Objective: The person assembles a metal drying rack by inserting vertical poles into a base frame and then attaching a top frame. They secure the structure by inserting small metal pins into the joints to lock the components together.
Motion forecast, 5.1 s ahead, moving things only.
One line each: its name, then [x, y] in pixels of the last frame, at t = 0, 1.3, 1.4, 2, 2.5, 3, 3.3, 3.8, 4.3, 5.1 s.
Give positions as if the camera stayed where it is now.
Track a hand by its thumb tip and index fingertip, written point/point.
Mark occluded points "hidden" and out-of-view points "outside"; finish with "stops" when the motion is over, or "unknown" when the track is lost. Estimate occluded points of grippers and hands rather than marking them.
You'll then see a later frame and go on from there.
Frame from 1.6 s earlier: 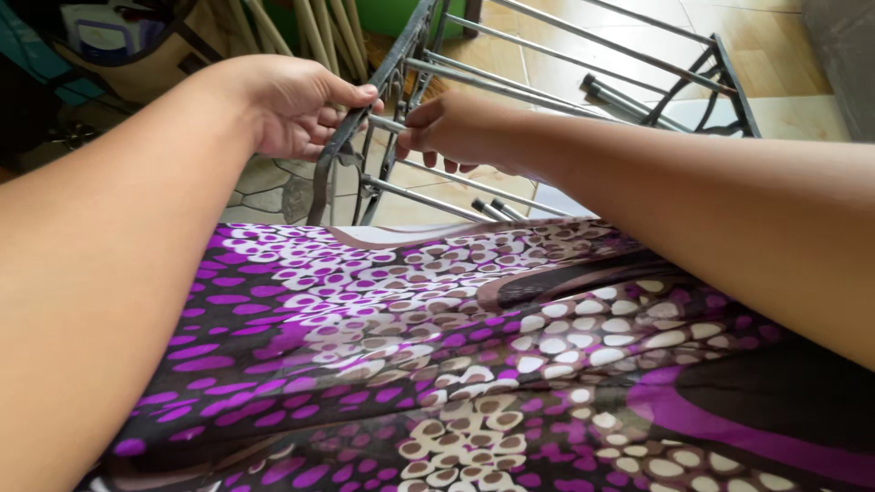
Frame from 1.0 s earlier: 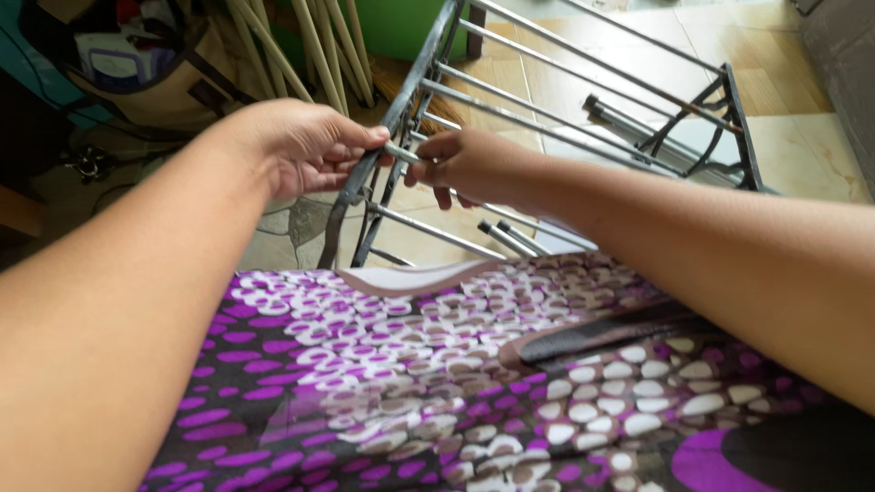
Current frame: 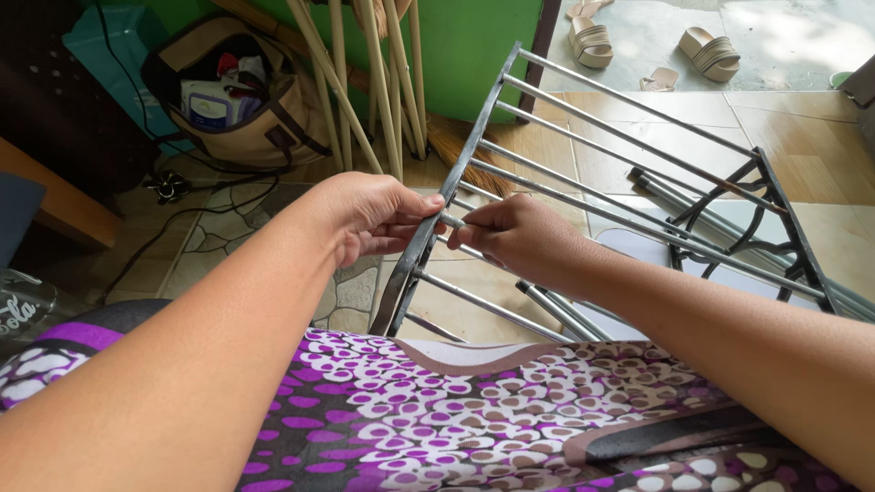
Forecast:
black metal rack with silver rods: [595, 232] [621, 244] [625, 245] [650, 212] [654, 210] [657, 214] [651, 211] [646, 213] [608, 225] [645, 206]
left hand: [441, 205]/[436, 209] [474, 208]/[468, 218] [476, 207]/[470, 219] [465, 181]/[476, 178] [466, 175]/[478, 175] [480, 173]/[491, 172] [480, 173]/[490, 174] [485, 178]/[492, 179] [471, 156]/[473, 167] [462, 134]/[469, 130]
right hand: [460, 238]/[455, 249] [443, 274]/[455, 282] [471, 235]/[480, 241] [508, 163]/[502, 177] [509, 167]/[491, 177] [506, 158]/[489, 154] [510, 144]/[499, 157] [504, 152]/[493, 156] [481, 187]/[471, 201] [467, 168]/[463, 190]

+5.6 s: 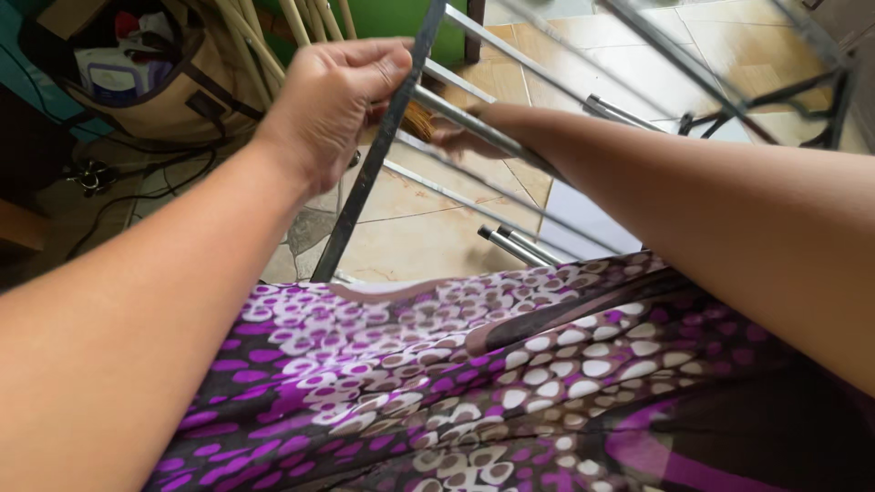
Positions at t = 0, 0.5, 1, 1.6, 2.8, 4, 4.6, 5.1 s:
black metal rack with silver rods: [574, 137] [563, 156] [564, 164] [592, 155] [590, 161] [592, 159] [596, 160] [588, 145]
left hand: [403, 53]/[426, 47] [399, 143]/[410, 113] [399, 193]/[391, 197] [427, 140]/[428, 145] [427, 136]/[432, 135] [428, 136]/[431, 134] [408, 149]/[405, 162] [418, 154]/[432, 133]
right hand: [436, 145]/[428, 130] [420, 170]/[415, 191] [429, 188]/[412, 205] [446, 168]/[435, 179] [444, 177]/[440, 189] [440, 181]/[435, 192] [435, 171]/[440, 196] [443, 160]/[441, 172]

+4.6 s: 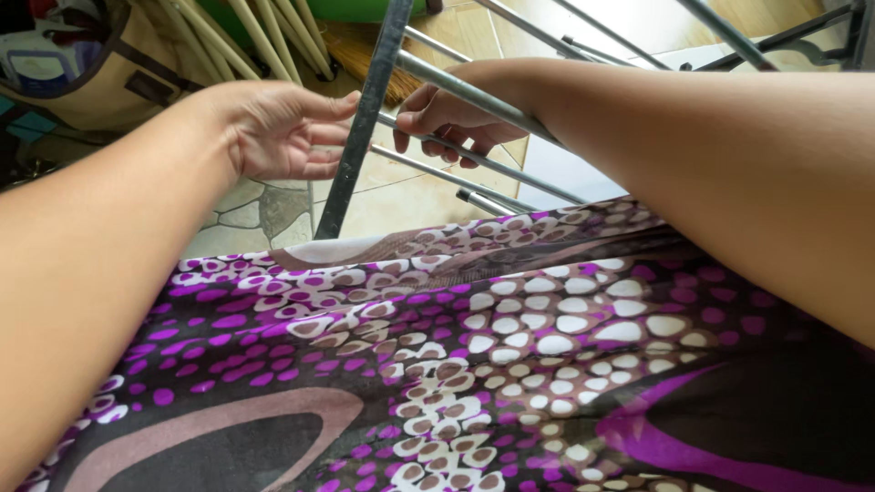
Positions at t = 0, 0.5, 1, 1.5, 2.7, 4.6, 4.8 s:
black metal rack with silver rods: [581, 96] [570, 77] [572, 66] [565, 47] [578, 51] outside outside
left hand: [358, 102]/[359, 118] [366, 105]/[385, 79] outside outside outside outside outside
right hand: [393, 125]/[403, 155] [400, 111]/[400, 126] [406, 145]/[408, 157] [428, 100]/[441, 105] outside outside outside

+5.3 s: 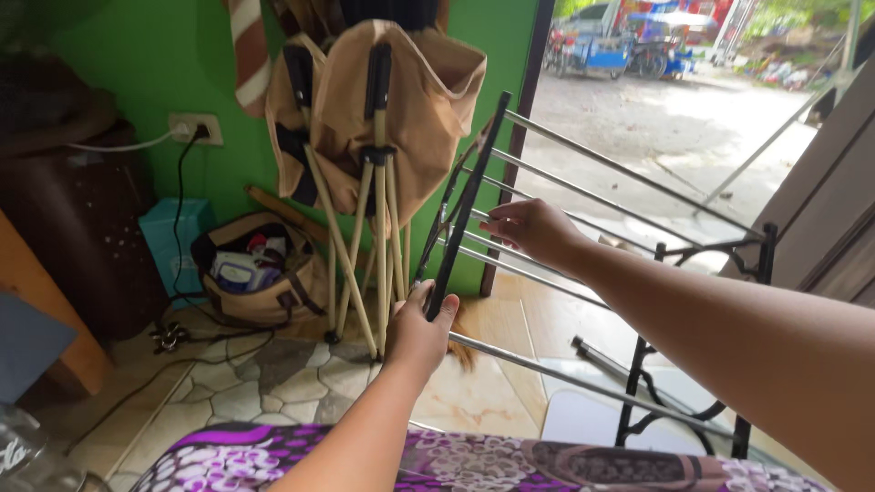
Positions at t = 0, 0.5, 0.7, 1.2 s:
black metal rack with silver rods: [574, 307] [471, 255] [427, 289] [408, 339]
left hand: [456, 292]/[432, 277] [487, 190]/[482, 156] [451, 235]/[452, 196] [433, 311]/[440, 270]
right hand: [494, 223]/[492, 216] [570, 175]/[561, 174] [530, 224]/[522, 221] [509, 297]/[502, 306]

